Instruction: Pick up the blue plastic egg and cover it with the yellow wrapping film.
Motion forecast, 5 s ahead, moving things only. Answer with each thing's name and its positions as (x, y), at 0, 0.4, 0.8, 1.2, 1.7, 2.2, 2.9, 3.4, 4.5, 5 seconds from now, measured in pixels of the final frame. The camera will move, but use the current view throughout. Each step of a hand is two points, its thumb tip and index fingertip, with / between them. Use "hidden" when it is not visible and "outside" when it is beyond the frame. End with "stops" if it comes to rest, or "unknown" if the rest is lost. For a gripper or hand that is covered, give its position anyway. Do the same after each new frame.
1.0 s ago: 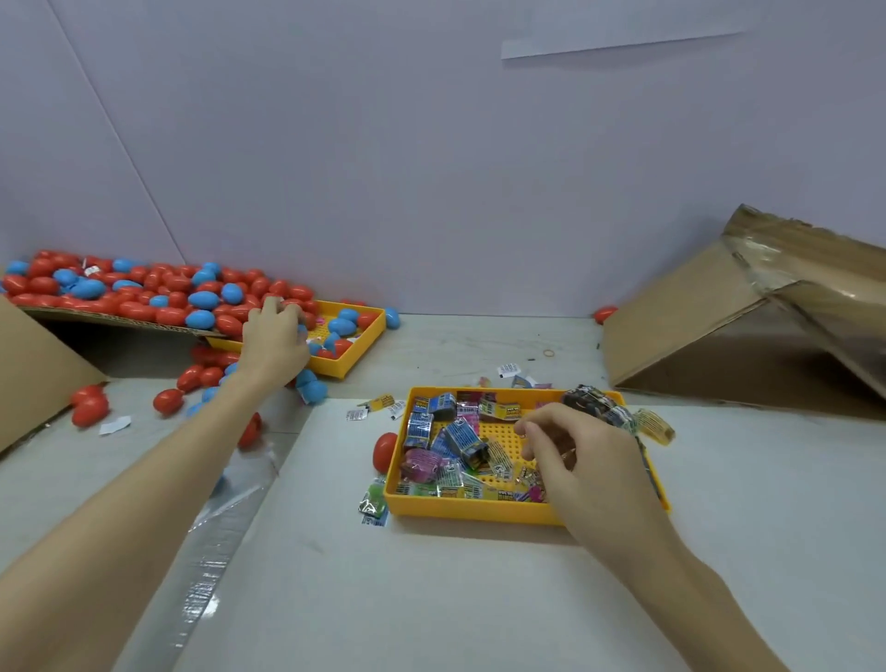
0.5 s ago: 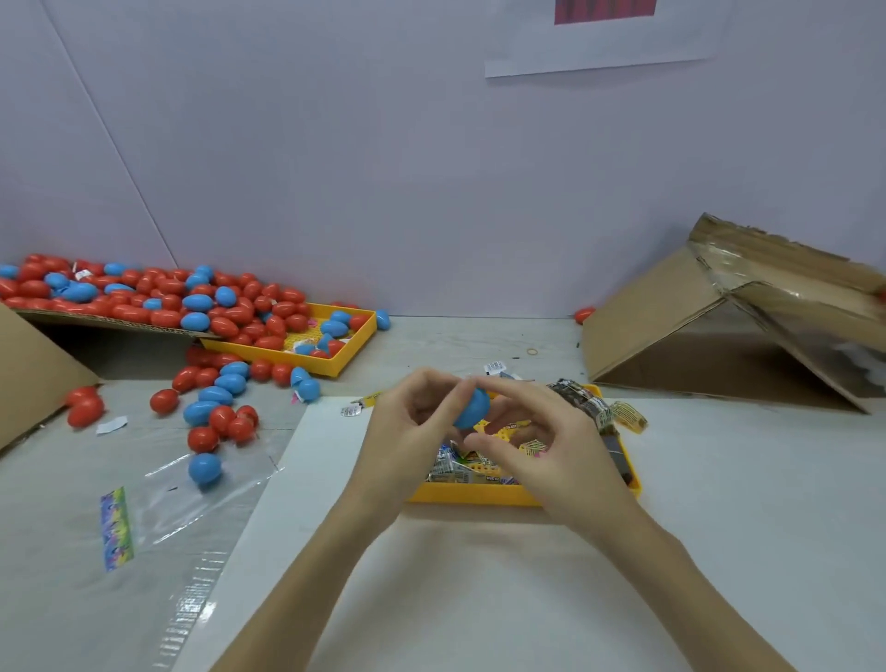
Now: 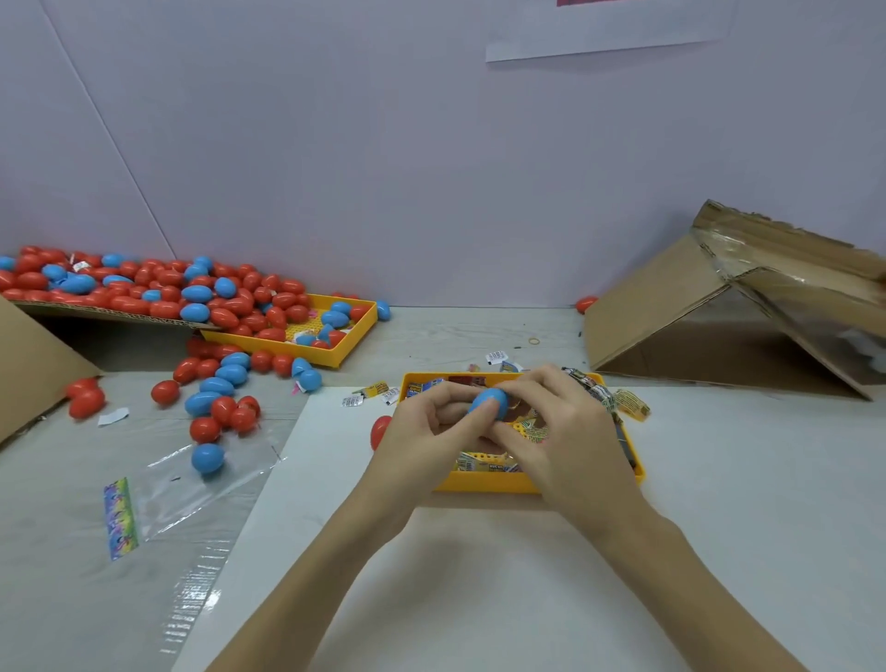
blue plastic egg: (489, 405) (481, 396) (443, 376) (451, 389) (443, 417) (433, 416) (446, 418) (477, 399) stops
yellow wrapping film: hidden hidden hidden (523, 401) (495, 398) (478, 394) (499, 393) (515, 403) (516, 397) (507, 403)
left hand: (492, 400)/(497, 398) (488, 389)/(478, 376) (449, 375)/(453, 343) (437, 355)/(450, 372) (435, 375)/(461, 391) (487, 398)/(477, 412) (510, 410)/(490, 408) (485, 399)/(489, 369) stops
right hand: (488, 417)/(497, 387) (483, 414)/(498, 400) (535, 417)/(529, 411) (512, 404)/(510, 363) (504, 391)/(507, 393) (495, 394)/(483, 395) (514, 378)/(490, 381) (511, 394)/(514, 409) (513, 394)/(503, 405) (504, 399)/(499, 411)

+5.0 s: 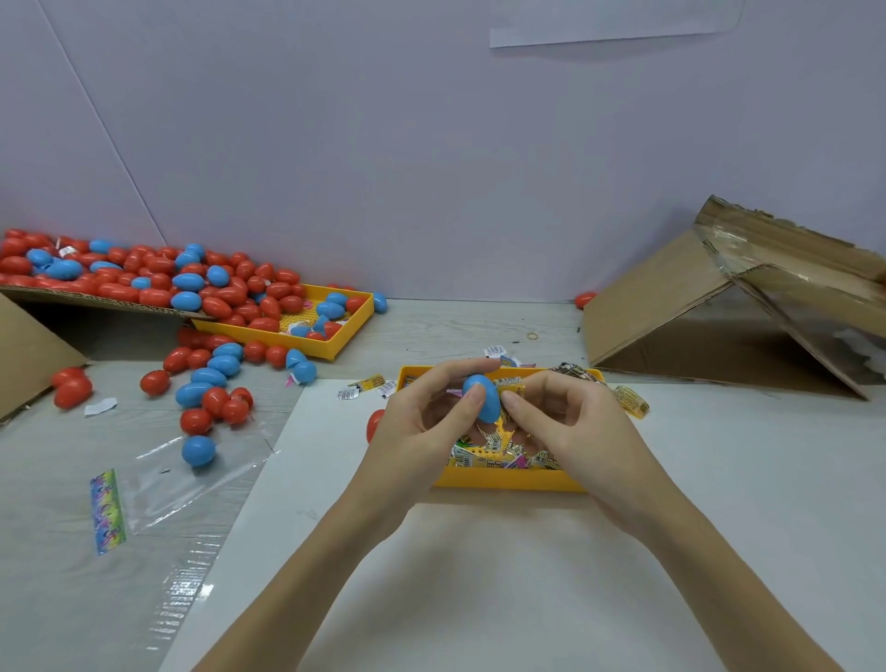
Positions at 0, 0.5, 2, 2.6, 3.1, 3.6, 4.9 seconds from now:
blue plastic egg: (482, 398) (477, 397) (473, 380) (470, 377) (483, 379) (488, 394) (499, 391)
yellow wrapping film: (508, 398) (505, 397) (499, 387) (495, 383) (499, 384) (504, 402) (508, 397)
left hand: (481, 390)/(495, 364) (476, 382)/(498, 364) (480, 379)/(476, 346) (479, 377)/(472, 347) (481, 402)/(472, 346) (487, 413)/(475, 361) (487, 410)/(482, 348)
right hand: (504, 394)/(499, 406) (515, 389)/(494, 403) (505, 388)/(492, 379) (503, 387)/(493, 371) (501, 392)/(482, 384) (501, 389)/(465, 401) (504, 388)/(479, 399)

